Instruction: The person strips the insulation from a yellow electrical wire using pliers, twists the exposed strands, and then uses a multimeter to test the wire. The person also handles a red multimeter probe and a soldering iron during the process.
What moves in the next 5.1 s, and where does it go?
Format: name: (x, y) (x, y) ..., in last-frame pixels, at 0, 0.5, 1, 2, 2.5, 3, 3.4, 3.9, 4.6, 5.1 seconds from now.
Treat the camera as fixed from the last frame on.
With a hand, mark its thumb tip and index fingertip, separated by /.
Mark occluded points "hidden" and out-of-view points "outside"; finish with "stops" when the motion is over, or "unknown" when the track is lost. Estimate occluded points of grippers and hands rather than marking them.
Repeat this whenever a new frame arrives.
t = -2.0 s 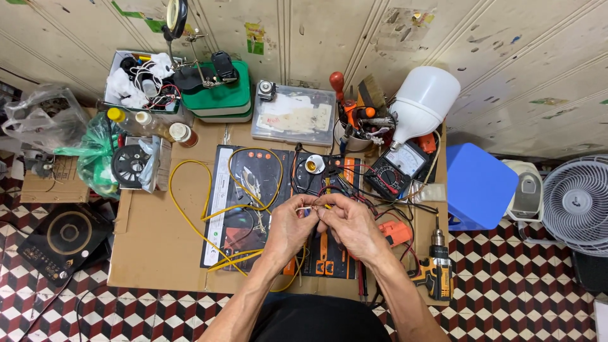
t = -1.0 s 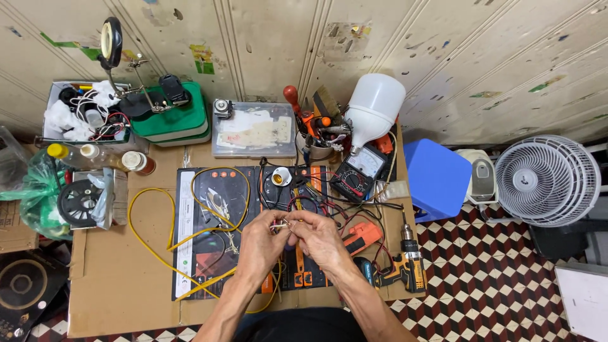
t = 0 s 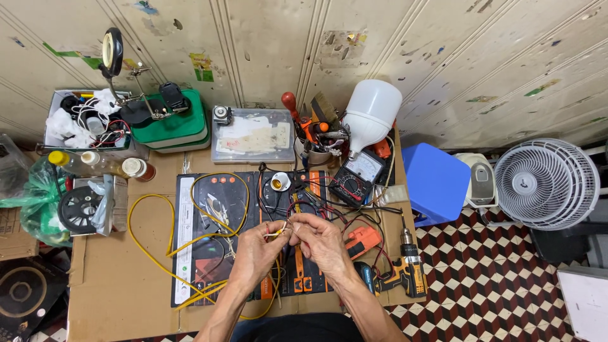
red multimeter probe: hidden (309, 247) (309, 248) (309, 248) (313, 248) (315, 246) (316, 245) (315, 245) (321, 238) (326, 233)
right hand: (296, 226)/(288, 220) (298, 229)/(289, 221) (299, 230)/(291, 222) (299, 229)/(290, 223) (301, 226)/(293, 219) (304, 225)/(297, 219) (305, 224)/(300, 216) (303, 225)/(299, 214) (309, 225)/(311, 221) (307, 230)/(302, 229)

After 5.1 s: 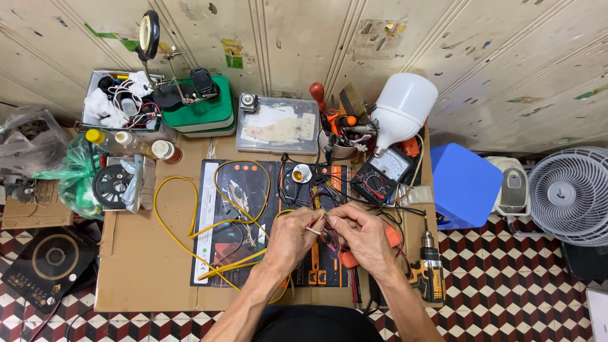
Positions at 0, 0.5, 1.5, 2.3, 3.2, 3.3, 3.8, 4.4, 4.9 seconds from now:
yellow electrical wire: (223, 222) (224, 220) (228, 222) (230, 221) (232, 221) (233, 218) (236, 212) (229, 217) (227, 217)
red multimeter probe: (349, 228) (353, 229) (353, 227) (353, 228) (348, 230) (373, 213) hidden hidden (344, 262)
left hand: (322, 221)/(323, 215) (328, 221)/(330, 213) (327, 218)/(329, 209) (327, 218)/(327, 212) (312, 206)/(310, 197) (311, 203)/(309, 196) (322, 210)/(321, 201) (318, 212)/(317, 209) (315, 220)/(317, 216)
right hand: (330, 223)/(325, 222) (337, 214)/(337, 208) (336, 214)/(338, 203) (335, 215)/(342, 201) (330, 226)/(332, 217) (360, 206)/(360, 203) (375, 188)/(377, 183) (371, 191)/(363, 190) (352, 248)/(333, 256)

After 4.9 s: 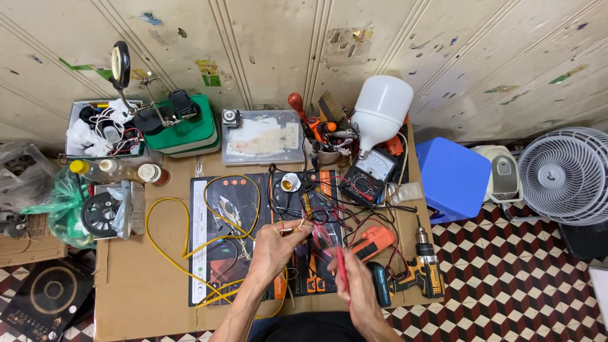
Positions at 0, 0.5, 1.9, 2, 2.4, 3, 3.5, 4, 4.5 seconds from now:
yellow electrical wire: (219, 237) (216, 240) (221, 240) (222, 239) (224, 238) (232, 231) (234, 230) (235, 228) (233, 234)
red multimeter probe: (342, 267) (333, 255) (321, 246) (321, 245) (323, 247) (330, 247) (331, 245) stops
left hand: (307, 229)/(309, 225) (310, 234)/(311, 228) (310, 237)/(313, 234) (311, 237)/(314, 236) (310, 236)/(314, 236) (307, 227)/(310, 228) (311, 226)/(314, 227) (311, 222)/(313, 221) (316, 230)/(318, 228)
right hand: (348, 252)/(331, 262) (330, 241)/(321, 226) (324, 246)/(314, 235) (323, 247)/(314, 238) (324, 245)/(313, 240) (340, 222)/(329, 220) (367, 188)/(367, 182) (359, 201)/(354, 203) (326, 247)/(326, 229)

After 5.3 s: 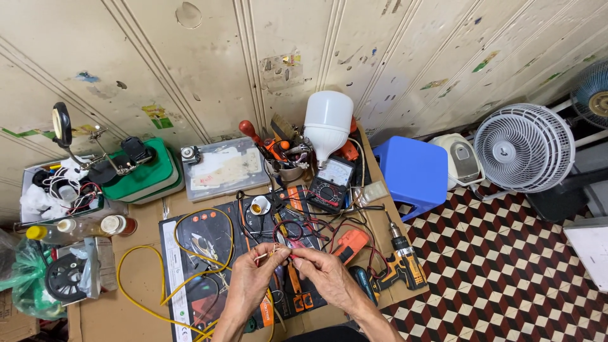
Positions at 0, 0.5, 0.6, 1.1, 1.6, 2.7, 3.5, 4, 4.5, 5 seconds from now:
yellow electrical wire: (196, 276) (196, 269) (197, 266) (198, 264) (201, 261) (203, 260) (203, 259) (203, 260) (189, 272) (175, 290)
red multimeter probe: (295, 258) (293, 255) (293, 253) (295, 249) (304, 250) (305, 247) (305, 246) (305, 247) (302, 250) (310, 243)
left hand: (284, 252)/(287, 252) (280, 248)/(283, 248) (281, 247)/(283, 247) (284, 241)/(285, 242) (281, 237)/(284, 238) (283, 234)/(284, 235) (284, 233)/(285, 234) (283, 234)/(285, 235) (280, 235)/(281, 240) (271, 246)/(272, 249)
right hand: (298, 262)/(290, 254) (297, 256)/(288, 248) (297, 255)/(288, 247) (298, 250)/(290, 244) (344, 196)/(349, 195) (341, 196)/(347, 190) (342, 197)/(347, 189) (342, 197)/(346, 190) (297, 250)/(295, 244) (311, 248)/(303, 239)

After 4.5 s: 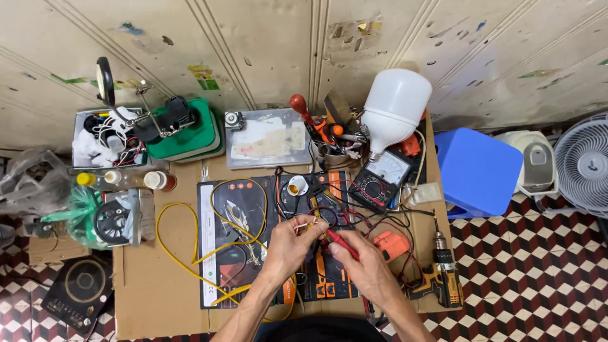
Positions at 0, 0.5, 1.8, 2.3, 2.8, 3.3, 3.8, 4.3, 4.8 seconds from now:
yellow electrical wire: (226, 245) (212, 260) (213, 261) (219, 260) (220, 261) (217, 260) stops
red multimeter probe: (343, 244) (355, 242) (333, 277) (333, 274) (333, 275) (333, 272) (334, 273) stops
left hand: (323, 226)/(323, 229) (312, 237)/(312, 239) (312, 247)/(313, 247) (313, 248)/(316, 247) (312, 249)/(315, 248) (313, 245)/(312, 243) (310, 243)/(310, 241) stops
right hand: (338, 244)/(336, 235) (355, 248)/(347, 234) (322, 256)/(313, 238) (323, 253)/(313, 238) (323, 254)/(313, 239) (321, 251)/(315, 237) (323, 252)/(317, 231) (325, 249)/(319, 233) (327, 247)/(319, 236)

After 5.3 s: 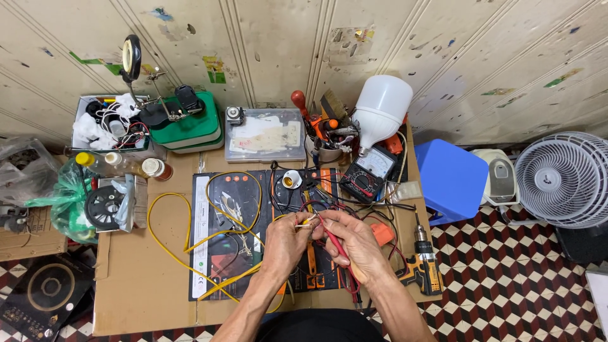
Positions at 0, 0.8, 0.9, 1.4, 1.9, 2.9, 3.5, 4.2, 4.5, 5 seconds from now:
red multimeter probe: (335, 243) (344, 247) (353, 249) (333, 230) (341, 242) (337, 237) (338, 238) stops
right hand: (328, 220)/(318, 216) (337, 228)/(327, 226) (338, 231)/(328, 232) (341, 227)/(333, 221) (336, 220)/(328, 214) (338, 223)/(335, 221) stops

